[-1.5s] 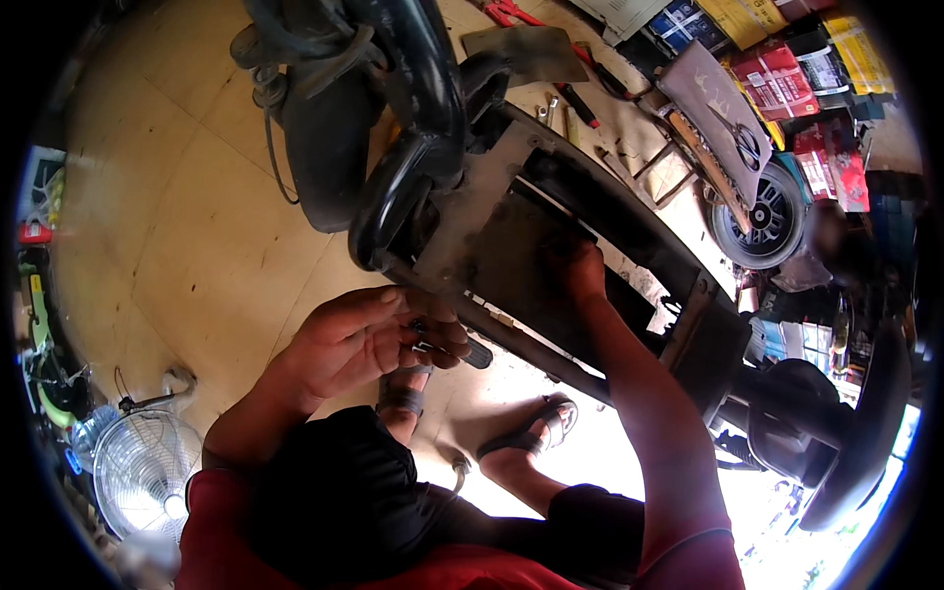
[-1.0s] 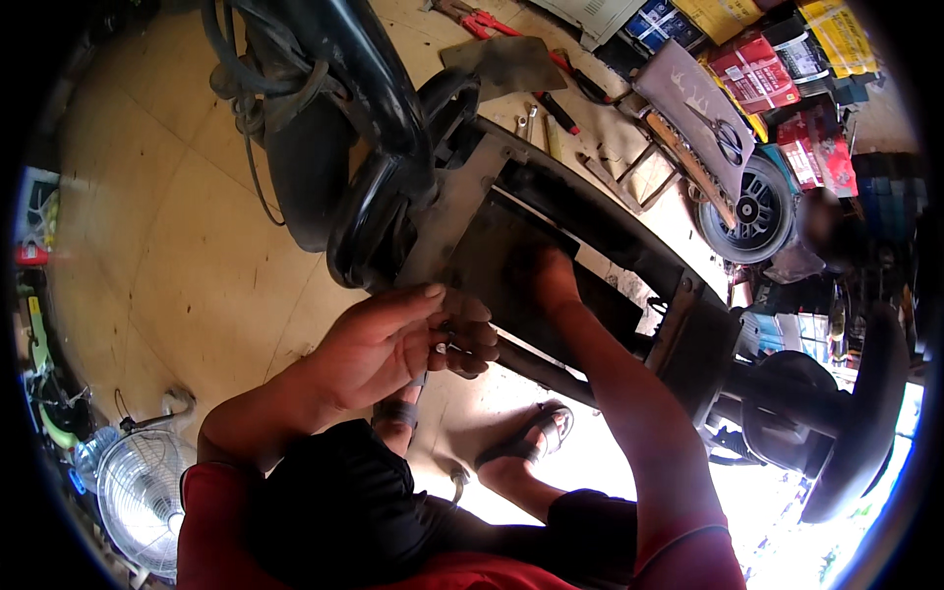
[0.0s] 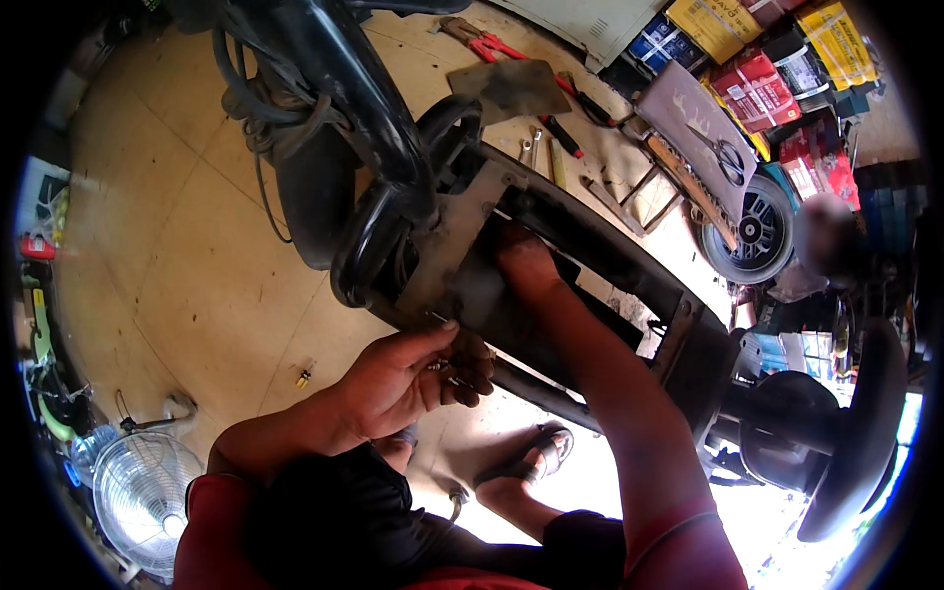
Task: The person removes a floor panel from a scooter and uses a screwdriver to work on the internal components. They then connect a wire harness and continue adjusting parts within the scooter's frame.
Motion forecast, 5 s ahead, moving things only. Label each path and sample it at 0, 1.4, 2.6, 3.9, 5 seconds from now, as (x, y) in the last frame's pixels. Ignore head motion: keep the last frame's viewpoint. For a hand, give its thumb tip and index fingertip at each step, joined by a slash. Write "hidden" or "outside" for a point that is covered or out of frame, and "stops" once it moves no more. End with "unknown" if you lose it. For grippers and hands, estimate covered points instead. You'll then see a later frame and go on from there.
handful of small metal screws: (441, 367) (422, 371) (429, 362) (409, 373) (409, 368)
left hand: (444, 322)/(479, 353) (415, 331)/(444, 356) (420, 315)/(464, 341) (412, 330)/(440, 351) (407, 323)/(443, 347)
right hand: (505, 257)/(503, 250) (459, 242)/(457, 223) (478, 314)/(473, 294) (549, 294)/(549, 309) (501, 315)/(513, 298)

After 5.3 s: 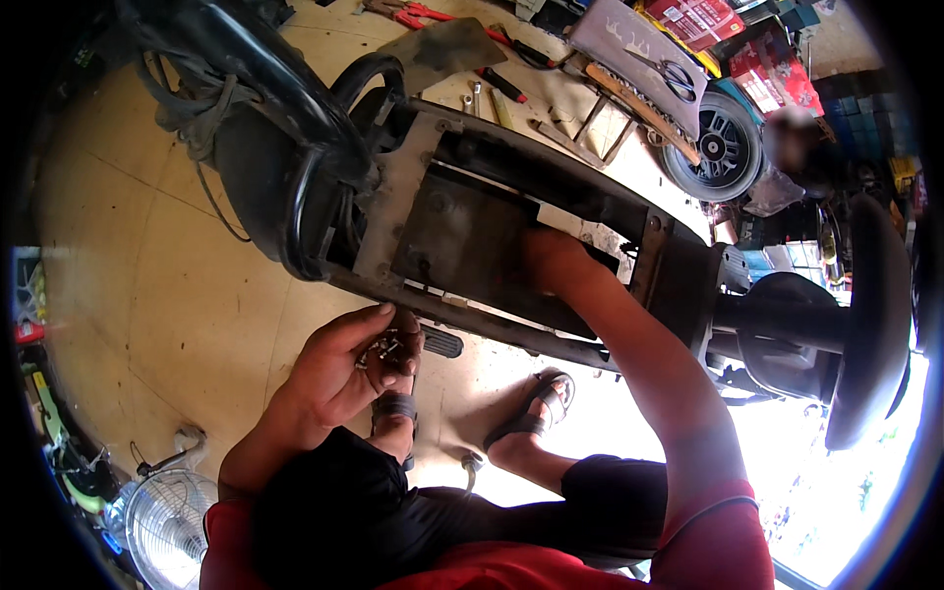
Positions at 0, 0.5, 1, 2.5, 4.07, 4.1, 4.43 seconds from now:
handful of small metal screws: (381, 348) (366, 338) (364, 336) hidden hidden hidden hidden
left hand: (377, 304)/(410, 326) (360, 296)/(386, 317) (363, 298)/(385, 321) (437, 366)/(448, 372) (420, 365)/(416, 372) stops
right hand: (521, 274)/(517, 251) (513, 306)/(529, 303) (541, 302)/(532, 291) (496, 422)/(490, 400) (590, 378)/(603, 373) (589, 379)/(603, 375) (583, 381)/(573, 359)

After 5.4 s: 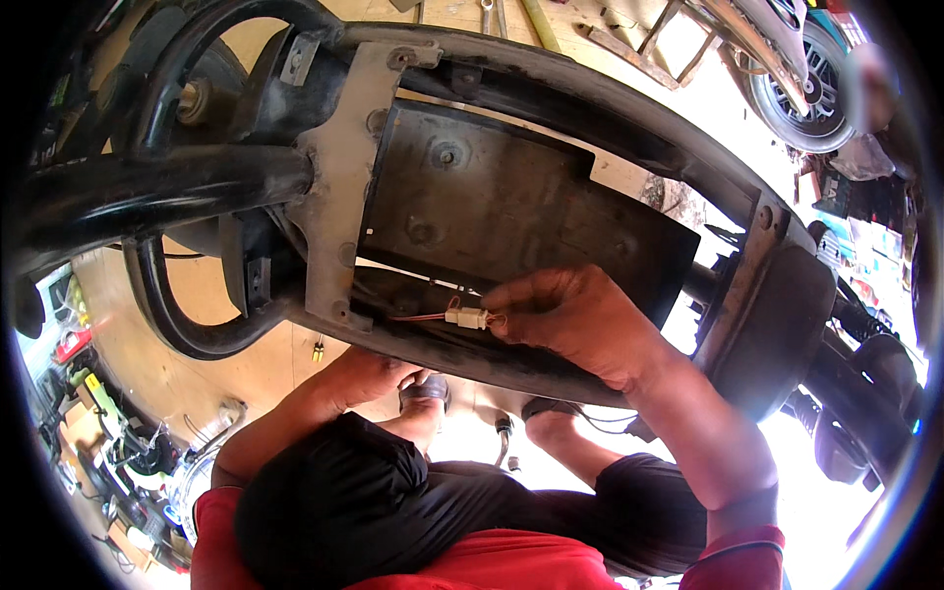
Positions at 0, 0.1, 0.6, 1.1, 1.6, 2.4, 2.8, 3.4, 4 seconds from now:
left hand: (431, 349)/(440, 347) (431, 349)/(440, 347) (432, 352)/(441, 349) (425, 355)/(440, 323) (422, 347)/(437, 341) (394, 357)/(398, 358) (391, 359)/(398, 356) stops
right hand: (508, 330)/(492, 306) (518, 332)/(495, 302) (524, 340)/(494, 302) (525, 318)/(507, 292) (502, 335)/(482, 318) (535, 322)/(518, 314) (520, 333)/(505, 324) (523, 328)/(504, 320) (514, 326)/(493, 308)

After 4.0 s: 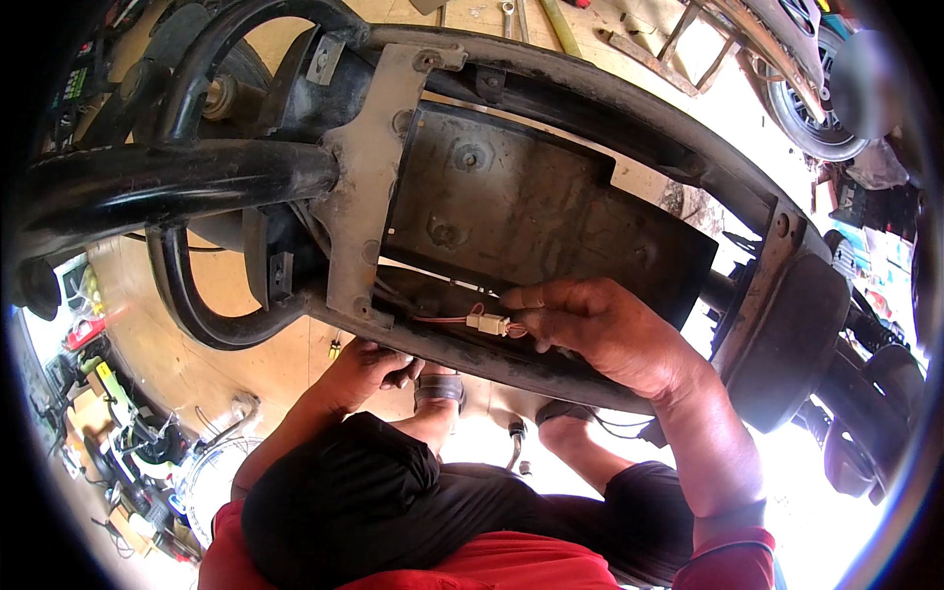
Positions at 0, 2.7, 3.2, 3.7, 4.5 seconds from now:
left hand: (411, 355)/(418, 349) (396, 361)/(397, 370) (409, 367)/(409, 376) (432, 379)/(435, 382) (213, 407)/(233, 391)
right hand: (534, 328)/(513, 309) (633, 217)/(627, 200) (635, 216)/(632, 193) (616, 193)/(623, 173) (563, 438)/(551, 392)

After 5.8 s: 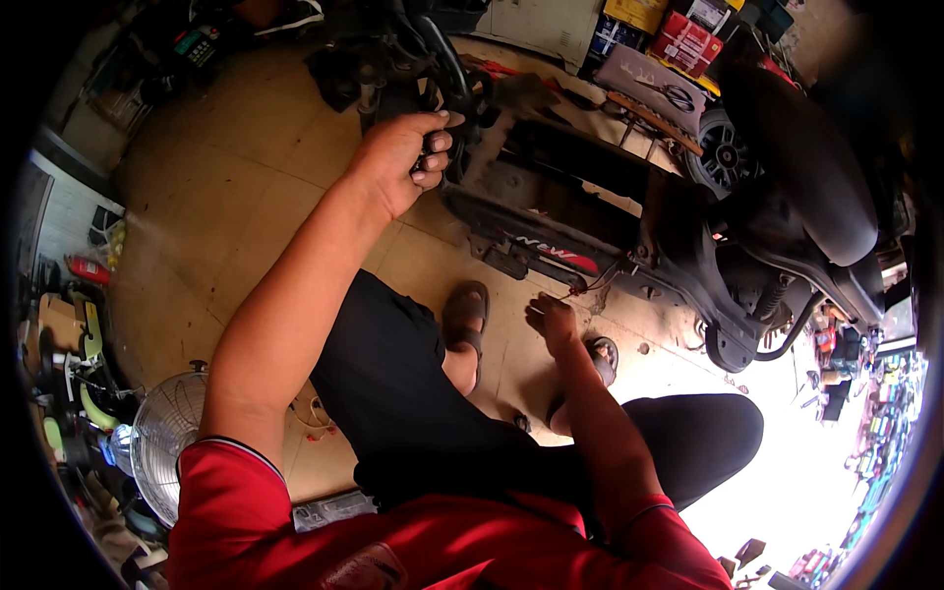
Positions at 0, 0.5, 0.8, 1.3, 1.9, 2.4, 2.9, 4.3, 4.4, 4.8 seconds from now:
black folding footrest: (506, 263) (497, 262) (492, 259) (505, 262) (483, 262) (488, 260) (479, 271) (465, 267) (477, 262) (472, 266)
left hand: (444, 117)/(458, 125) (456, 126)/(469, 135) (467, 127)/(479, 139) (448, 124)/(460, 135) (444, 125)/(455, 135) (448, 126)/(461, 137) (457, 127)/(470, 138) (451, 132)/(460, 143) (455, 127)/(464, 137) (461, 120)/(471, 131)
right hand: (536, 302)/(534, 297) (506, 266)/(506, 264) (510, 263)/(508, 265) (522, 273)/(514, 271) (484, 280)/(504, 267) (510, 265)/(506, 269) (499, 280)/(489, 289) (458, 279)/(458, 287) (481, 274)/(479, 284) (468, 279)/(462, 289)

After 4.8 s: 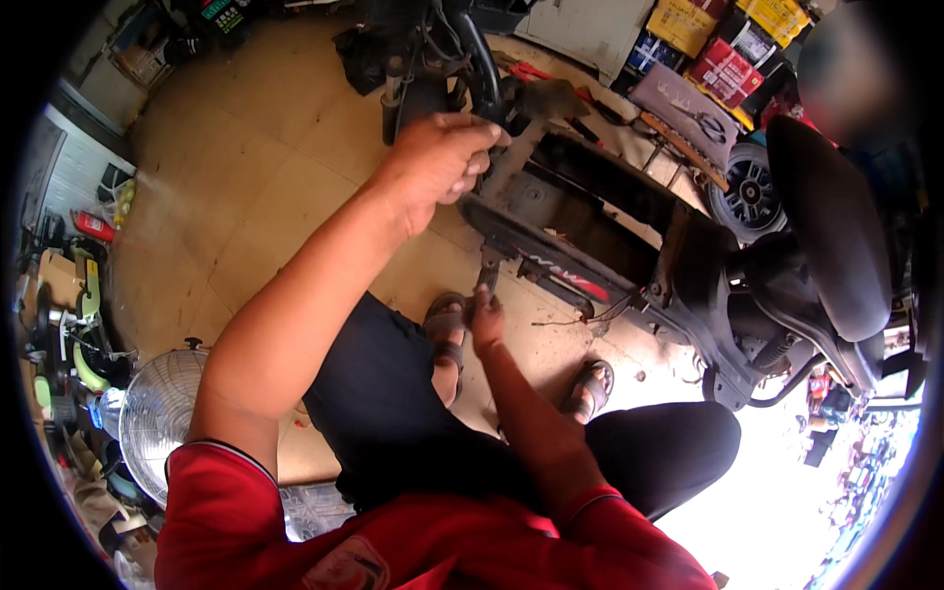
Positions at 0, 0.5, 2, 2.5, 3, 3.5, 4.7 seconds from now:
black folding footrest: (487, 277) (515, 272) stops
left hand: (498, 134)/(507, 146) (499, 135)/(509, 149) (480, 129)/(490, 140) (454, 128)/(464, 135) (455, 130)/(465, 138) (448, 128)/(461, 137) (510, 165)/(516, 175)
right hand: (479, 285)/(472, 293) (533, 278)/(531, 288) (494, 283)/(488, 294) (536, 257)/(547, 222) (496, 252)/(512, 205) (542, 245)/(559, 243) (629, 315)/(619, 303)

